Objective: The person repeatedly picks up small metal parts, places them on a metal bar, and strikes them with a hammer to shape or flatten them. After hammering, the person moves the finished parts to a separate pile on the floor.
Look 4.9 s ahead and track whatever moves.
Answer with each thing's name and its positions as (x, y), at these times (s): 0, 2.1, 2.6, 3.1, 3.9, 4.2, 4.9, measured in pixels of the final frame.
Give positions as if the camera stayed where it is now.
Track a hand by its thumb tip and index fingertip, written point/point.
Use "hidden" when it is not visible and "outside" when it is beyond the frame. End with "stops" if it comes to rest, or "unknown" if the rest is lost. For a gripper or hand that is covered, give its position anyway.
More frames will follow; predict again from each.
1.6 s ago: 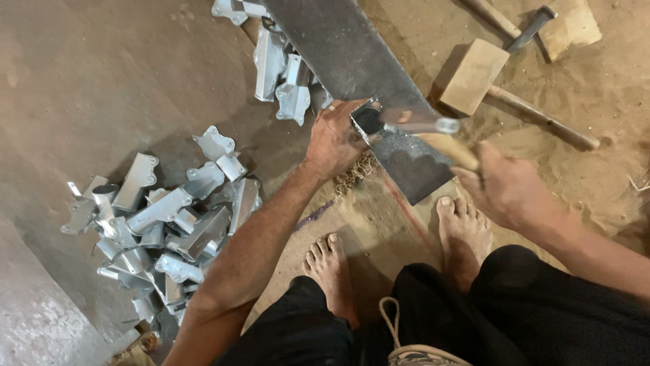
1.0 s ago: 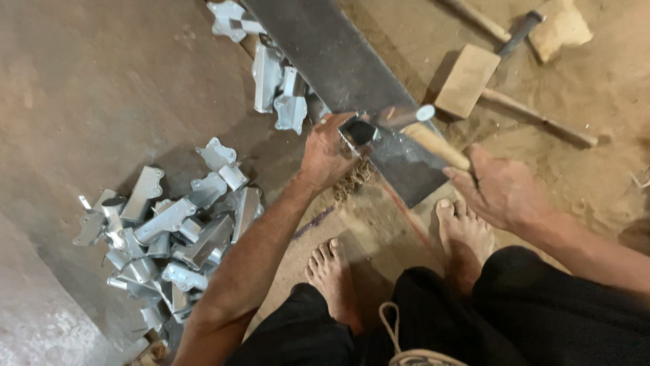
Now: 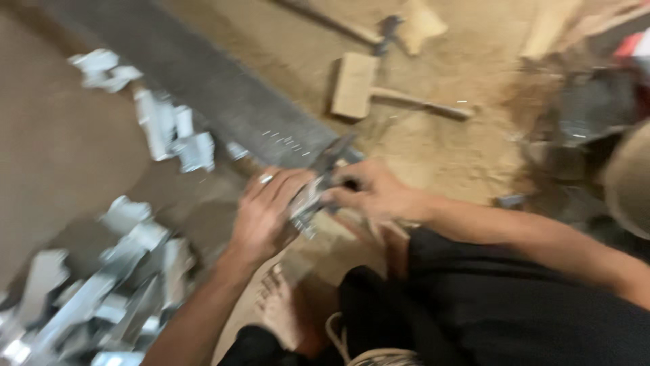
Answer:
metal hammer with wooden handle: (340, 165) (340, 165) (340, 165) (340, 165) (340, 165) (350, 163) (322, 160)
silver metal tube bracket: (155, 124) (146, 170) (183, 185) (220, 200) (273, 171) stops
left hand: (305, 215)/(310, 174) (191, 175)/(196, 164) unknown
right hand: (329, 198)/(328, 197) (395, 173)/(394, 159) unknown

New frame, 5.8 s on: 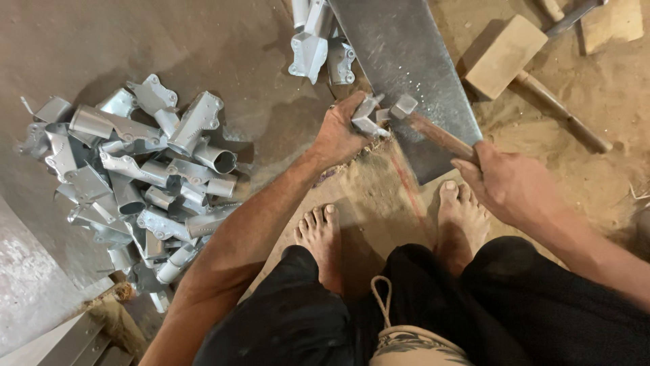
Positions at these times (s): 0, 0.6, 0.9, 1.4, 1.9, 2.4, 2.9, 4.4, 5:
metal hammer with wooden handle: (427, 127) (520, 132) (463, 129) (491, 116) (454, 115) (479, 144) (490, 117) (501, 136) (463, 160)
silver metal tube bracket: (370, 116) (371, 115) (356, 106) (396, 87) (392, 89) (350, 127) (387, 109) (339, 97) (159, 101)
left hand: (382, 127)/(375, 113) (383, 122)/(372, 113) (368, 121)/(356, 93) (402, 112)/(393, 69) (398, 114)/(393, 75) (346, 93)/(361, 125) (380, 74)/(387, 111) (343, 124)/(361, 101) (192, 119)/(159, 80)
right hand: (466, 168)/(488, 161) (479, 151)/(487, 130) (470, 162)/(492, 162) (489, 148)/(506, 157) (473, 149)/(487, 141) (483, 182)/(482, 185) (501, 155)/(525, 159) (505, 176)/(507, 185) (501, 176)/(495, 174)

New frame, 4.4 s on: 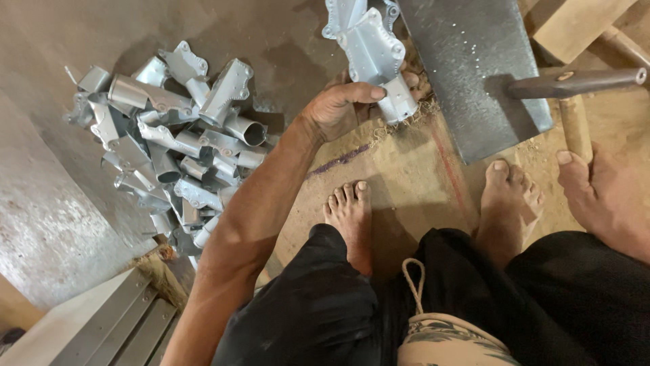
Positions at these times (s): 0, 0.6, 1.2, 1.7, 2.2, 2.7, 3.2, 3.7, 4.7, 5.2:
metal hammer with wooden handle: (572, 110) (518, 138) (518, 138) (518, 138) (518, 138) (512, 129) (511, 111) (517, 105) (485, 106) (574, 90)
silver metal tube bracket: (378, 63) (190, 69) (201, 30) stops
silver metal tube bracket: (343, 14) (343, 14) (343, 26) (274, 25) (406, 73) (417, 90) stops
left hand: (380, 95)/(402, 67) (223, 89)/(189, 46) outside (291, 55)/(294, 22) (410, 104)/(415, 68) (423, 111)/(416, 82) (419, 115)/(405, 75) (426, 112)/(412, 75) (421, 110)/(408, 74) (410, 110)/(409, 75)
right hand: (567, 157)/(568, 167) (561, 157)/(554, 153) (570, 159)/(555, 171) (500, 95)/(496, 95) (496, 75)/(503, 68) (525, 185)/(548, 182) (541, 161)/(551, 162) (541, 160)/(561, 159) (519, 157)/(550, 152) (543, 143)/(562, 132)

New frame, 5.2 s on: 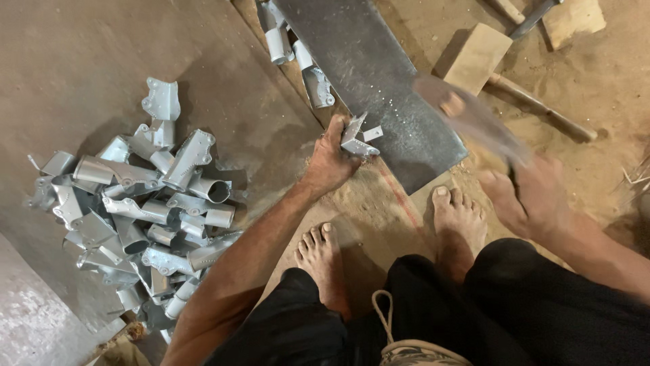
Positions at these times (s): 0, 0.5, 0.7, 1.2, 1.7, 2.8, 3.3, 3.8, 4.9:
metal hammer with wooden handle: (472, 124) (466, 127) (504, 95) (431, 129) (438, 163) stops
silver metal tube bracket: (361, 137) (336, 98) (372, 106) (363, 109) (229, 138) stops
silver metal tube bracket: outside outside outside outside outside (225, 77) hidden hidden (304, 118)
left hand: (359, 154)/(351, 126) (357, 121)/(343, 90) (380, 126)/(370, 85) (369, 133)/(356, 91) (175, 113)/(158, 86) (226, 85)/(218, 80) (275, 157)/(267, 143) (271, 132)/(261, 111) (321, 141)/(311, 116)
right hand: (466, 168)/(480, 157) (481, 164)/(492, 164) (501, 154)/(504, 152) (454, 166)/(471, 162) (498, 160)/(491, 154) (481, 185)/(477, 186) (492, 153)/(490, 148) (508, 169)/(507, 163) (383, 118)/(385, 105)

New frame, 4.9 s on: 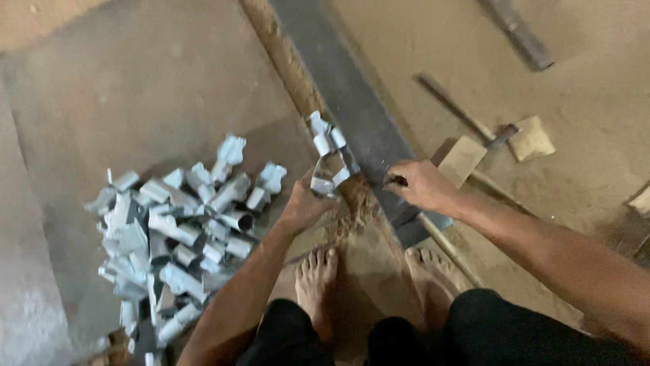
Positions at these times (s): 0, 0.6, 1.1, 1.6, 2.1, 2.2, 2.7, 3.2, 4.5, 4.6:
metal hammer with wooden handle: (432, 229) (432, 229) (444, 223) (413, 204) (422, 203) (426, 207) (409, 203) (474, 199) (434, 216) (434, 220)
silver metal tube bracket: (328, 178) (356, 192) (369, 196) (367, 196) (370, 196) (369, 196) (368, 196) (368, 197) (302, 169) (305, 216)
left hand: (337, 200)/(332, 180) (362, 211)/(355, 187) (368, 216)/(366, 189) (366, 216)/(364, 192) (368, 217)/(366, 195) (369, 218)/(364, 195) (368, 214)/(364, 195) (367, 217)/(364, 199) (315, 197)/(289, 167) (286, 199)/(273, 174)
right hand: (388, 189)/(391, 180) (442, 212)/(453, 208) (472, 254)/(488, 259) (450, 239)/(468, 238) (451, 240)/(471, 237) (450, 240)/(470, 235) (450, 239)/(469, 240) (445, 226)/(463, 225) (446, 249)/(456, 265) (445, 244)/(455, 248)

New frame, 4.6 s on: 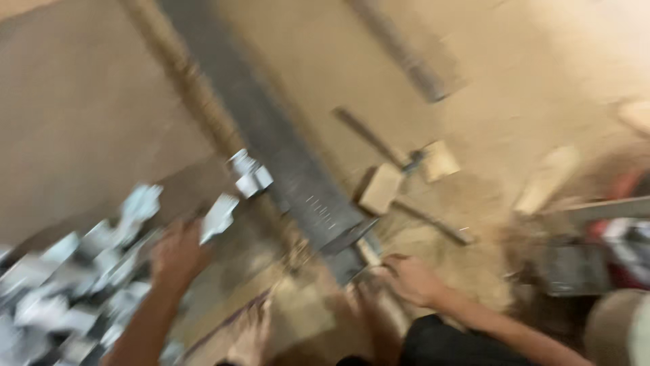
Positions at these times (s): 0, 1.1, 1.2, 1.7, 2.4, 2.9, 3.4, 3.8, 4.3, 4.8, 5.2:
metal hammer with wooden handle: (366, 249) (372, 264) (372, 264) (372, 264) (372, 264) (372, 264) (379, 254) (380, 229) (353, 238) (353, 240) (342, 242)
silver metal tube bracket: (244, 175) (235, 178) (239, 183) (199, 213) (245, 235) (277, 234) (296, 237) stops
left hand: (215, 246)/(197, 220) (247, 185)/(232, 181) (251, 188)/(242, 187) (223, 220)/(219, 216) (264, 247)/(258, 241) (291, 249)/(287, 226) (307, 254)/(303, 235) stops
right hand: (381, 268)/(391, 270) (402, 282)/(400, 287) (400, 282)/(396, 285) (354, 245)/(355, 246) (314, 237)/(315, 227) (318, 237)/(324, 224) (407, 292)/(410, 279) (406, 263)/(418, 267) (380, 267)/(397, 261) (378, 266)/(393, 256) (376, 266)/(392, 257)

